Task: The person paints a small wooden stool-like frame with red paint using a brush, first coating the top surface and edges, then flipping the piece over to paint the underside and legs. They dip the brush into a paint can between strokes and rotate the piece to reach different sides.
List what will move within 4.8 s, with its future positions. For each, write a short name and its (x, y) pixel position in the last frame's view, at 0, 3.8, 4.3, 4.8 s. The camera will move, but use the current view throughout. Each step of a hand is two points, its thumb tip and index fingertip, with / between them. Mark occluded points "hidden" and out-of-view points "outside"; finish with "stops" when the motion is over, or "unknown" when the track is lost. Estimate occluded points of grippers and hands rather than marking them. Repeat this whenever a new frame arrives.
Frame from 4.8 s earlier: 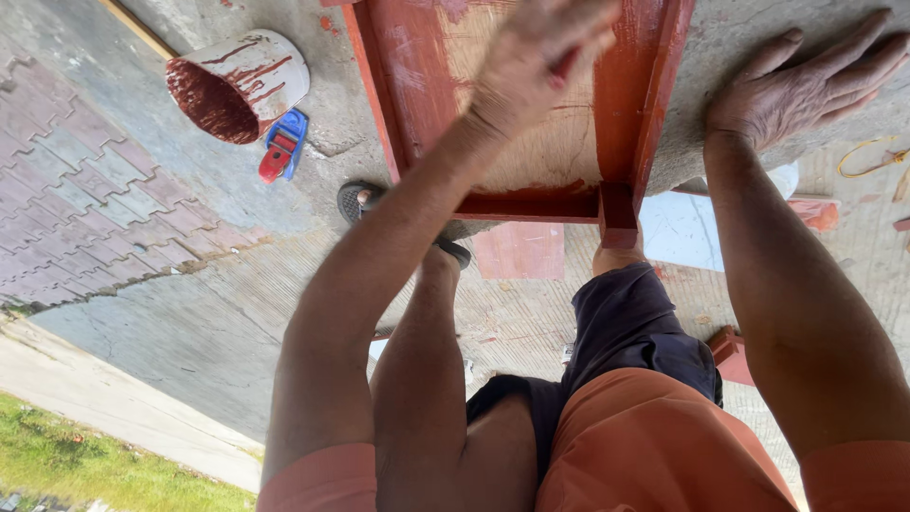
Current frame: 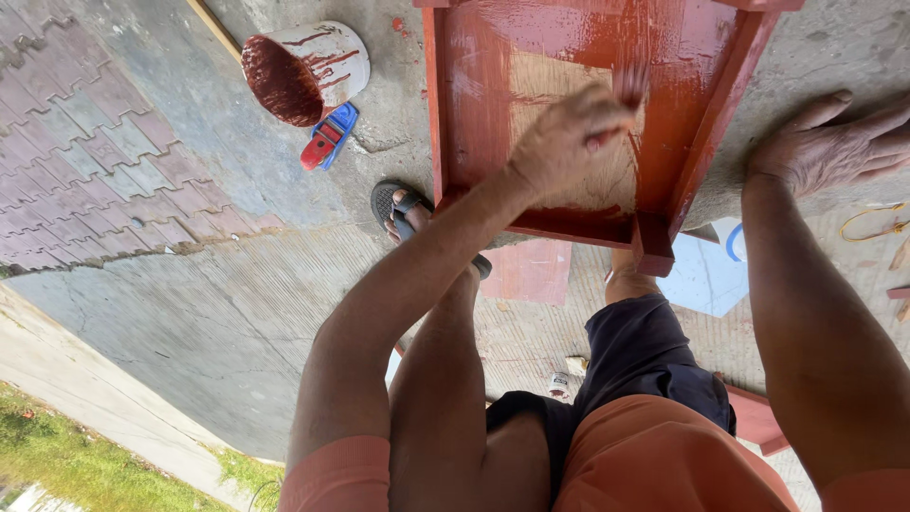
red-handled paintbrush: (620, 107) (229, 98) (283, 77) (223, 131)
left hand: (624, 132)/(632, 128) (236, 93)/(230, 85) (289, 68)/(283, 61) (194, 151)/(191, 139)

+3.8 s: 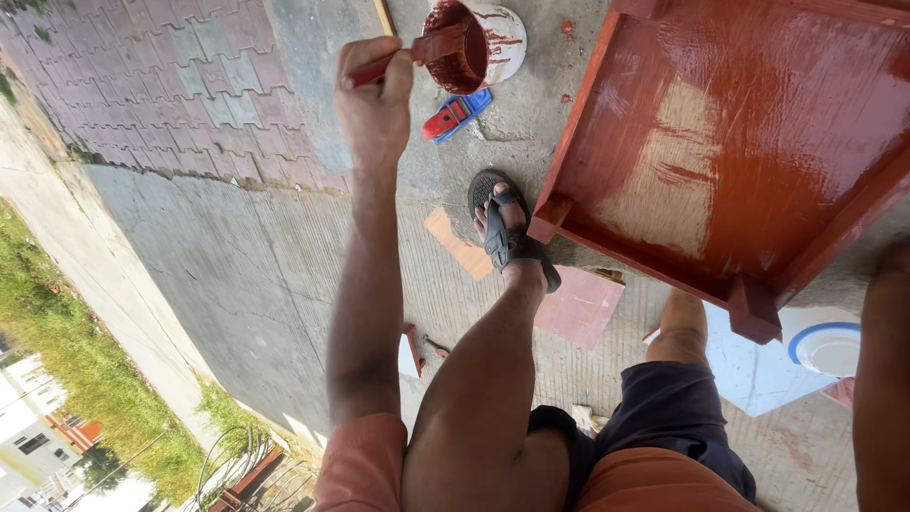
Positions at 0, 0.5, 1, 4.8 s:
red-handled paintbrush: (405, 57) (446, 53) (385, 84) (710, 139)
left hand: (413, 54)/(411, 46) (454, 47)/(452, 39) (355, 94)/(357, 83) (696, 160)/(709, 159)

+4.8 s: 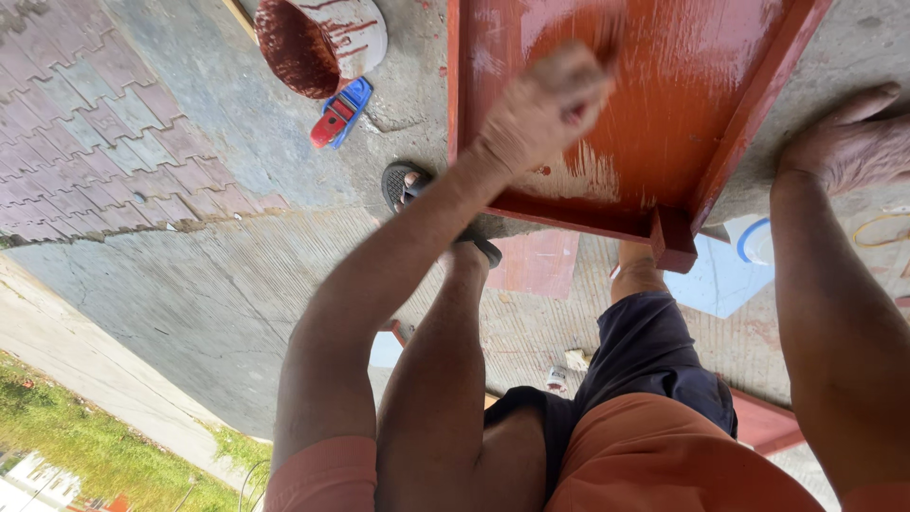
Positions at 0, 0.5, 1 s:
red-handled paintbrush: (593, 74) (589, 62) (583, 117)
left hand: (587, 98)/(598, 95) (594, 66)/(594, 49) (588, 130)/(588, 132)

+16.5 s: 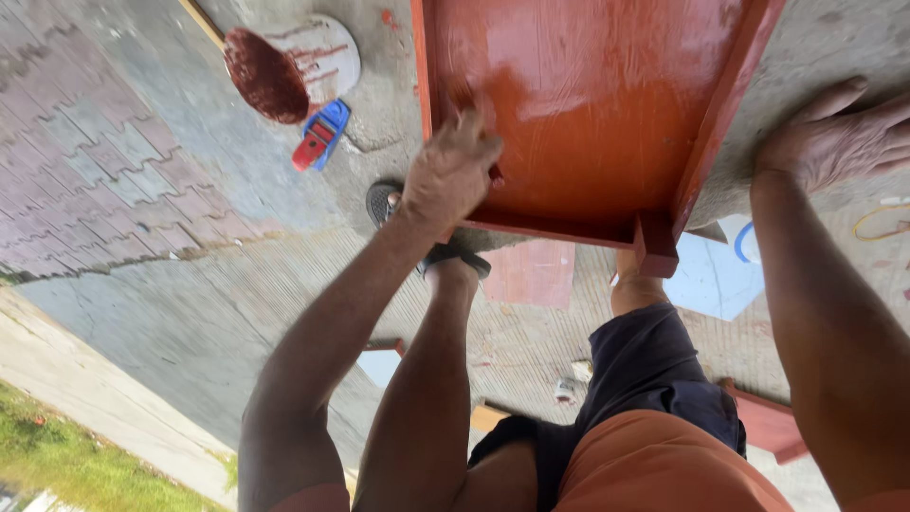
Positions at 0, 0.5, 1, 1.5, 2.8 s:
red-handled paintbrush: (479, 135) (413, 224) (435, 190) (434, 194) (406, 175)
left hand: (483, 153)/(485, 140) (405, 231)/(407, 217) (425, 191)/(428, 185) (433, 198)/(434, 190) (398, 176)/(397, 167)

